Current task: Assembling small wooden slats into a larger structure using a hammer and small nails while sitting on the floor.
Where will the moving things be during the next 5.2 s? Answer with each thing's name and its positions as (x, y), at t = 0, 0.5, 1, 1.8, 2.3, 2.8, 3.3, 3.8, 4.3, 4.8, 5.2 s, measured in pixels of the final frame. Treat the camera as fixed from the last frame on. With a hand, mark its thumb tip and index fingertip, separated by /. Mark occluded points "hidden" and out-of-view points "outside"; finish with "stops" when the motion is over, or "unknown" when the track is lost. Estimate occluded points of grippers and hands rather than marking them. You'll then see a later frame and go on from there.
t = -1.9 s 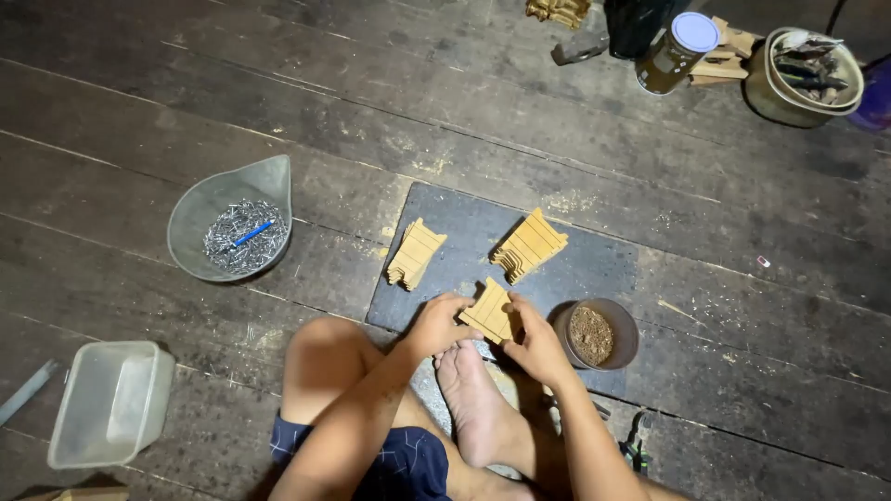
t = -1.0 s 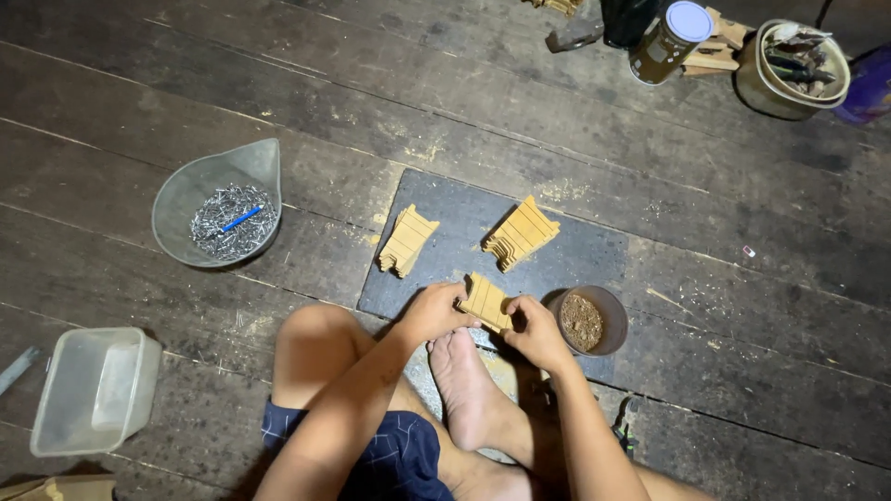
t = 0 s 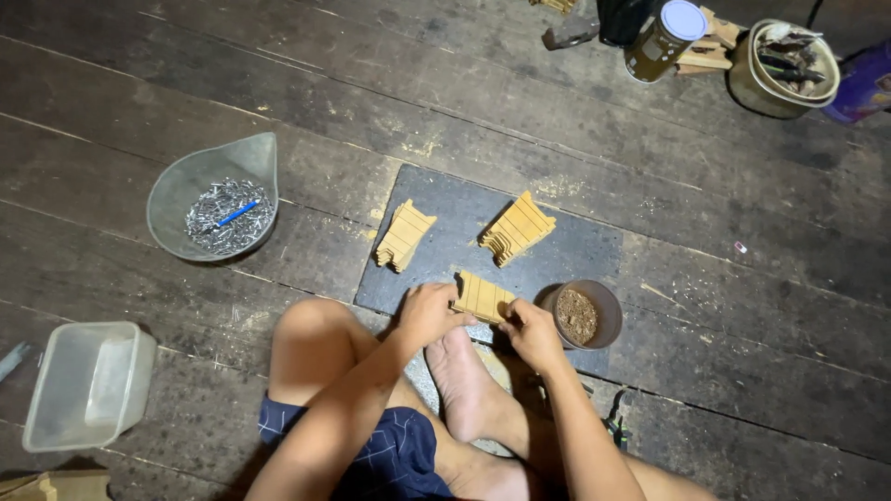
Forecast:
left hand: (476, 324)/(455, 304) (481, 322)/(494, 267) (474, 327)/(499, 284) stops
right hand: (501, 327)/(508, 317) (498, 329)/(511, 321) (504, 328)/(515, 319) (504, 325)/(516, 316) (504, 329)/(519, 319) (502, 329)/(515, 317) (578, 318)/(573, 304) (566, 314)/(565, 310) (573, 314)/(569, 307) (564, 319)/(569, 300) (507, 322)/(513, 296)

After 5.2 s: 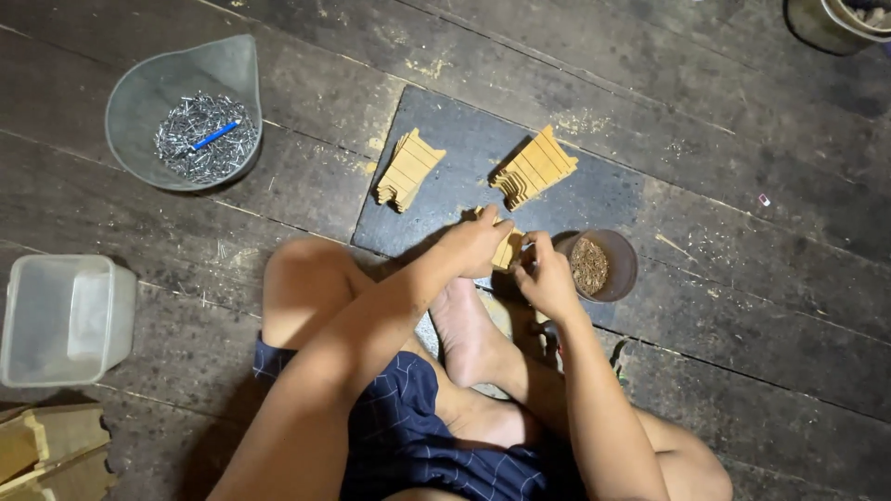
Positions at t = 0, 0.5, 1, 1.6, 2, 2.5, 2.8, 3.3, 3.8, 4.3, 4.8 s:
claw hammer with red and black handle: (551, 342) (551, 342) (562, 348) (565, 318) (535, 293) (541, 301) (532, 297) (532, 297) (538, 302) (550, 307) (539, 312)
right hand: (516, 270)/(524, 243) (506, 271)/(509, 245) (538, 362)/(573, 361) (521, 331)/(534, 328) (505, 313)/(524, 287) (510, 320)/(534, 292) (502, 317)/(523, 292) (501, 314)/(524, 291) (509, 318)/(533, 291) (521, 315)/(531, 315) (521, 331)/(532, 306)

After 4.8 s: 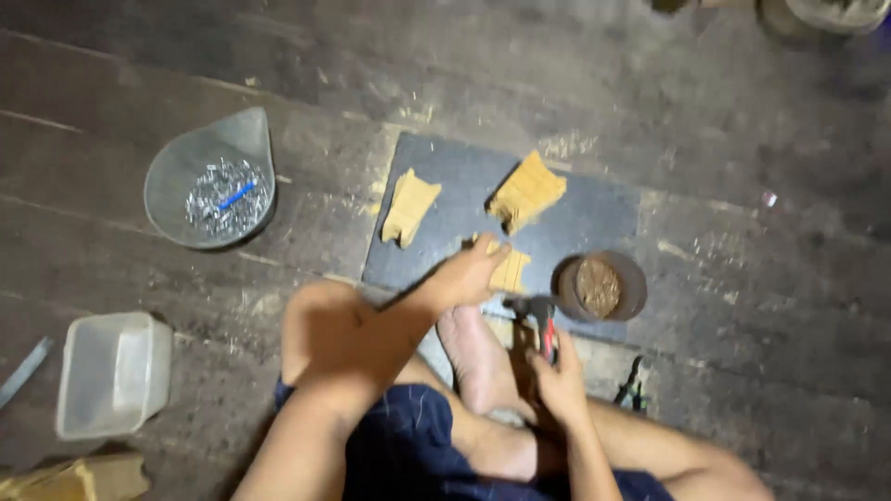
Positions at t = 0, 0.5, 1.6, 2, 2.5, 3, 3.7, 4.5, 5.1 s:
claw hammer with red and black handle: (544, 333) (543, 354) (543, 354) (543, 354) (543, 354) (543, 354) (548, 314) (540, 314) (528, 308)
right hand: (533, 353)/(541, 327) (620, 281)/(617, 280) (591, 288)/(590, 276) (506, 282)/(505, 271) (506, 281)/(519, 280) (505, 297)/(533, 275) (527, 325)/(556, 297) (517, 328)/(542, 305) (512, 329)/(530, 299)

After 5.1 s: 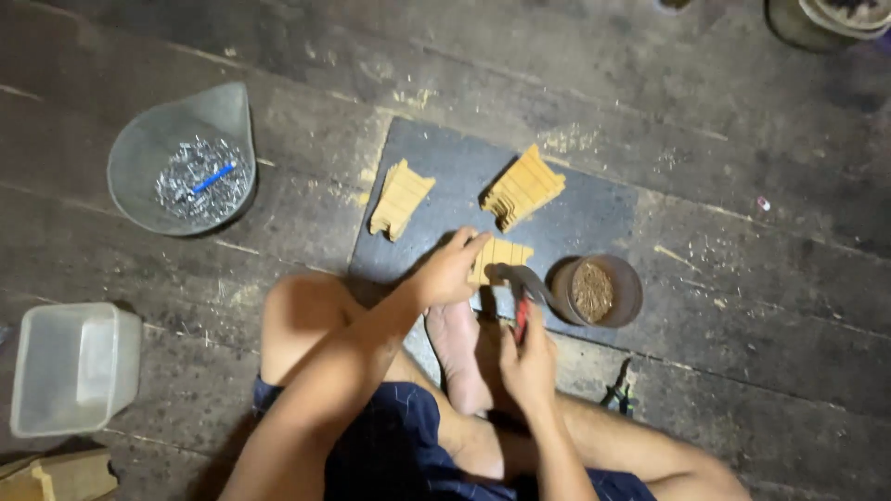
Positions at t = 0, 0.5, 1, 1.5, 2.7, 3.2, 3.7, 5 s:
joined wooden panel assembly: (501, 262) (503, 260) (506, 277) (535, 329) (576, 329) (567, 304) (494, 266) (495, 266)
claw hammer with red and black handle: (522, 309) (538, 316) (550, 362) hidden (541, 377) stops
single grooved wooden panel: (401, 198) (401, 198) (401, 198) (401, 198) (401, 189) (486, 268) (482, 287) (491, 291)
left hand: (478, 291)/(491, 238) (475, 286)/(491, 232) (476, 298)/(501, 250) (509, 373)/(545, 363) (416, 213)/(394, 171) (471, 272)/(483, 247) (466, 290)/(466, 238) (464, 282)/(466, 274)
right hand: (503, 330)/(524, 299) (516, 331)/(529, 314) (534, 373)/(555, 367) (548, 335)/(532, 335) (578, 363)/(602, 335) (542, 351)/(613, 295) (509, 302)/(513, 254) (517, 295)/(524, 291)

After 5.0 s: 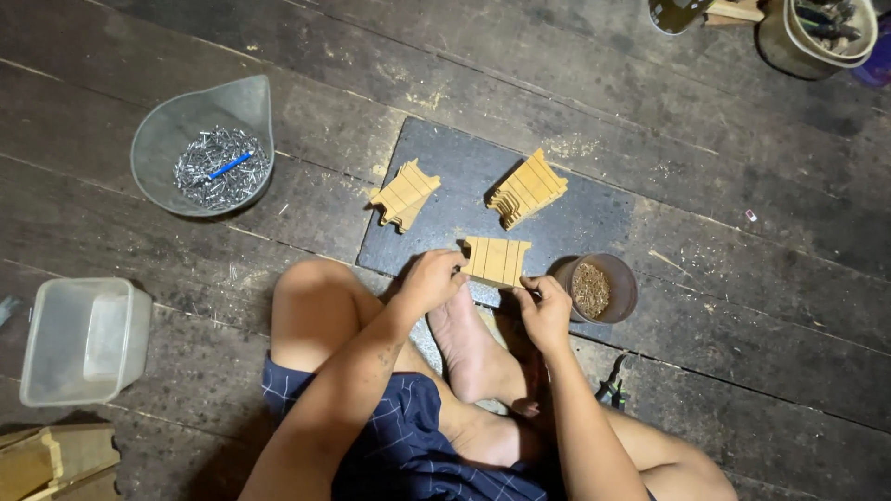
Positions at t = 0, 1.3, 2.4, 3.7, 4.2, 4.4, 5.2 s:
left hand: (465, 275)/(467, 267) (492, 284)/(514, 233) (491, 287)/(517, 242) (496, 295)/(516, 246) stops
right hand: (515, 289)/(523, 285) (517, 289)/(526, 289) (517, 290)/(528, 289) (597, 265)/(601, 258) (591, 288)/(590, 286) (596, 279)/(595, 271) (608, 289)/(612, 283)

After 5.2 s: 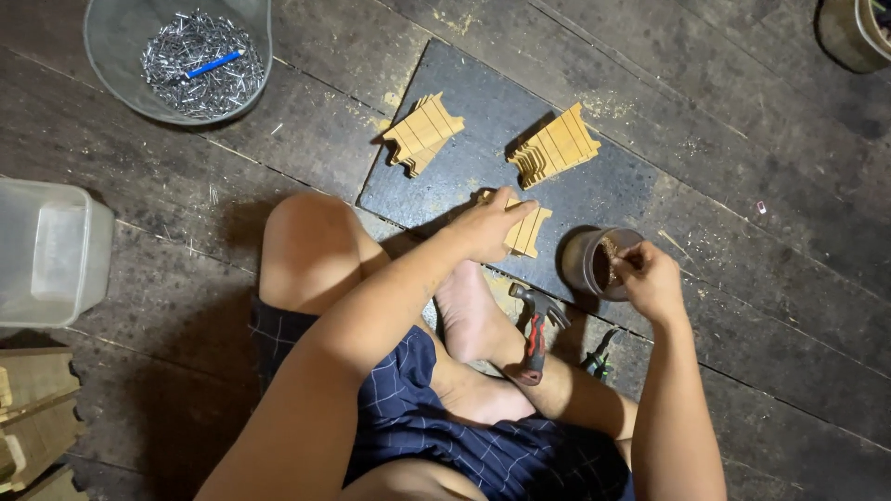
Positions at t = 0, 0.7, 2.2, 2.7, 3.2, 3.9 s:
claw hammer with red and black handle: (536, 330) (536, 330) (576, 301) (546, 273) (546, 280) (539, 279)
right hand: (615, 266)/(620, 260) (529, 247)/(531, 246) (553, 321)/(584, 291) (536, 302)/(546, 270) (536, 306)/(550, 273) (538, 304)/(548, 280)

